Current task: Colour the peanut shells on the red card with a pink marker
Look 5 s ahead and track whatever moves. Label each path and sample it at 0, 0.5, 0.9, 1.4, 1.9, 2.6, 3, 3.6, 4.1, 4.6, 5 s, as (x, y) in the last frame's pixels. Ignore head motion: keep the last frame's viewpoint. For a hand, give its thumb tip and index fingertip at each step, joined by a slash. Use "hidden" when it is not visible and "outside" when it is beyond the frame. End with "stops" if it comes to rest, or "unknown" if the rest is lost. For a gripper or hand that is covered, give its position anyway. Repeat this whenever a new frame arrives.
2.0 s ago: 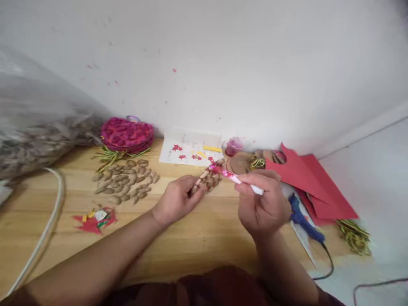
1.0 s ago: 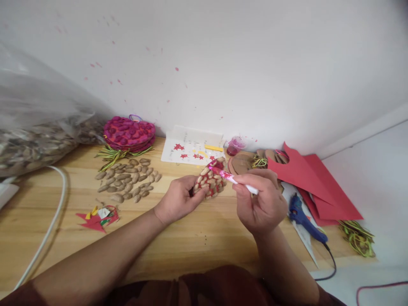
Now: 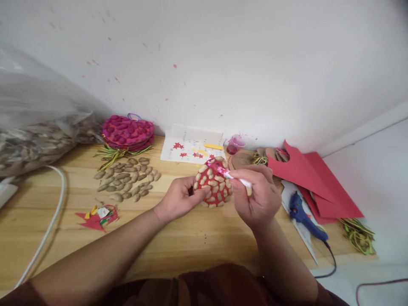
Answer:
pink and white marker: (232, 176) (235, 173) (235, 173) (242, 169) (243, 166) (243, 168) (236, 173) (240, 169) (242, 168) (240, 168) (239, 167)
left hand: (211, 189)/(207, 194) (213, 191)/(210, 194) (212, 191)/(207, 195) (213, 190)/(209, 194) (213, 189)/(209, 193) (213, 190)/(207, 195) (213, 189)/(202, 197) (213, 188)/(201, 196) stops
right hand: (233, 179)/(231, 175) (237, 174)/(235, 170) (238, 174)/(236, 171) (245, 170)/(243, 167) (247, 169)/(244, 166) (247, 169)/(244, 165) (238, 174)/(235, 169) (243, 171)/(240, 166) stops

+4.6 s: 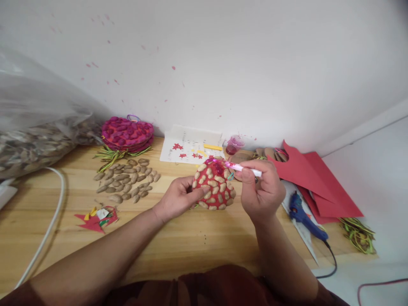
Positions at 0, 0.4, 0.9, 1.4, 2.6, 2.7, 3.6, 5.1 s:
pink and white marker: (240, 168) (238, 167) (236, 169) (235, 169) (233, 173) (233, 173) (234, 171) (234, 169)
right hand: (244, 170)/(241, 166) (243, 169)/(240, 165) (239, 171)/(237, 167) (239, 170)/(236, 168) (234, 174)/(232, 169) (234, 174)/(233, 169) (235, 173)/(233, 168) (237, 170)/(234, 167)

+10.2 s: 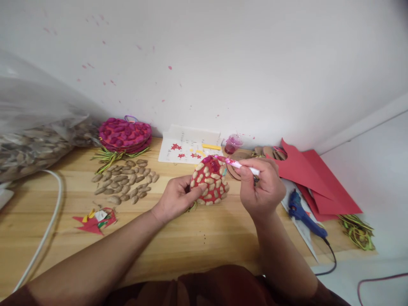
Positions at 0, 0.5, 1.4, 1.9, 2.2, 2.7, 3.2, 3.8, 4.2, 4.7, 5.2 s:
pink and white marker: (238, 166) (241, 166) (242, 167) (243, 165) (244, 166) (245, 165) (248, 164) stops
right hand: (242, 167)/(240, 163) (244, 169)/(243, 164) (246, 169)/(244, 165) (247, 169)/(247, 163) (247, 169)/(245, 165) (249, 167)/(248, 164) (252, 166)/(250, 162) (254, 166)/(251, 162) stops

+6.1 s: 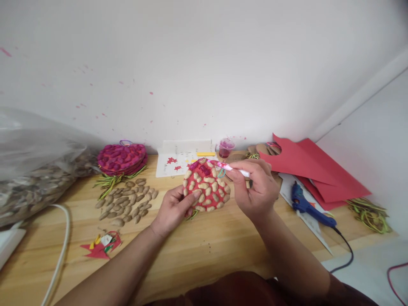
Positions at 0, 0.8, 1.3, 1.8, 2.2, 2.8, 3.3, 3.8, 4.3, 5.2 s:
pink and white marker: (229, 168) (227, 170) (226, 171) (228, 167) (229, 165) (227, 169) (235, 156) (232, 142) (233, 142) (228, 166)
right hand: (232, 171)/(230, 166) (229, 171)/(225, 168) (227, 172)/(224, 170) (231, 169)/(227, 167) (232, 167)/(229, 165) (229, 170)/(225, 168) (243, 154)/(240, 153) (232, 137)/(232, 141) (233, 138)/(234, 141) (234, 169)/(230, 164)

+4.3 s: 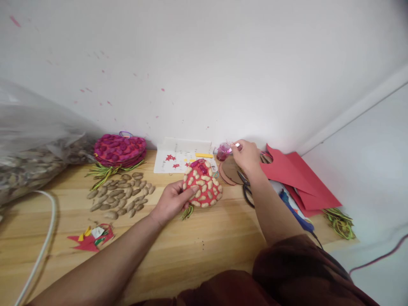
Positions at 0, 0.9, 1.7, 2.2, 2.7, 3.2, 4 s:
pink and white marker: (232, 147) (230, 168) (228, 174) (231, 172) (231, 173) (235, 172) (237, 172)
left hand: (200, 186)/(192, 197) (202, 190)/(193, 200) (204, 192)/(195, 201) stops
right hand: (233, 144)/(233, 147) (235, 172)/(232, 167) (230, 177)/(228, 172) (235, 174)/(232, 170) (234, 176)/(231, 171) (238, 174)/(236, 170) (241, 174)/(238, 170)

